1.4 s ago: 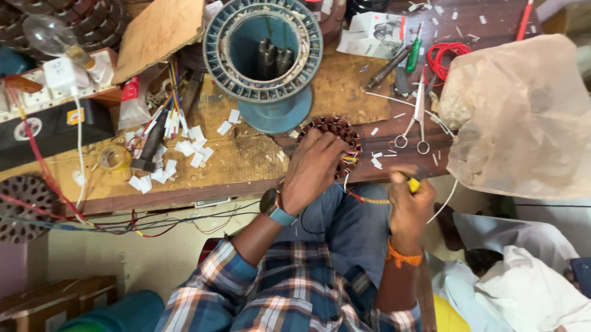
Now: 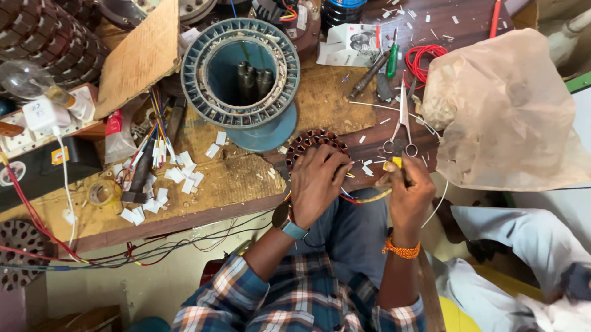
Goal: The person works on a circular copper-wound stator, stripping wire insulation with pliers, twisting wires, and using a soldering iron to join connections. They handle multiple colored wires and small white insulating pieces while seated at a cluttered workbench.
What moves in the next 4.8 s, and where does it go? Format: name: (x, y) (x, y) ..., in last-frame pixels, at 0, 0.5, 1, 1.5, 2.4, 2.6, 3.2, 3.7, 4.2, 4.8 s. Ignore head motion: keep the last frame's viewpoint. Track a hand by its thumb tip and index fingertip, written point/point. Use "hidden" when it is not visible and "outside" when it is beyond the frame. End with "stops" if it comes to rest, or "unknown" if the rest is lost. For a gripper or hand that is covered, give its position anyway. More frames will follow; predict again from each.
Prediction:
yellow-handled soldering tool with cable: (395, 163) (371, 173) (367, 182) (362, 180) stops
right hand: (395, 163)/(394, 156) (374, 161)/(370, 160) (371, 172)/(367, 171) (367, 170)/(362, 172) stops

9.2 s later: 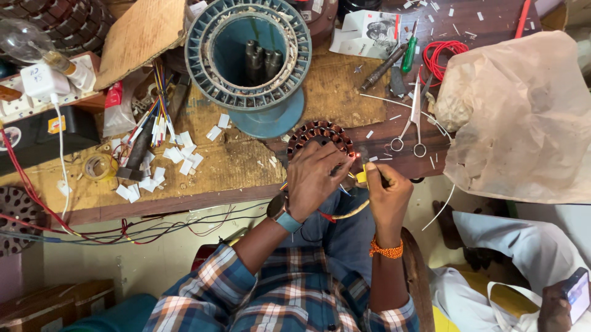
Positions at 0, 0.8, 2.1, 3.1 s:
yellow-handled soldering tool with cable: (363, 174) (374, 169) (373, 176) (367, 179)
left hand: (351, 162)/(344, 162) (350, 165)/(347, 145) (353, 165)/(345, 164) (358, 166)/(347, 166)
right hand: (370, 164)/(367, 169) (383, 159)/(371, 160) (383, 169)/(377, 168) (377, 170)/(373, 172)

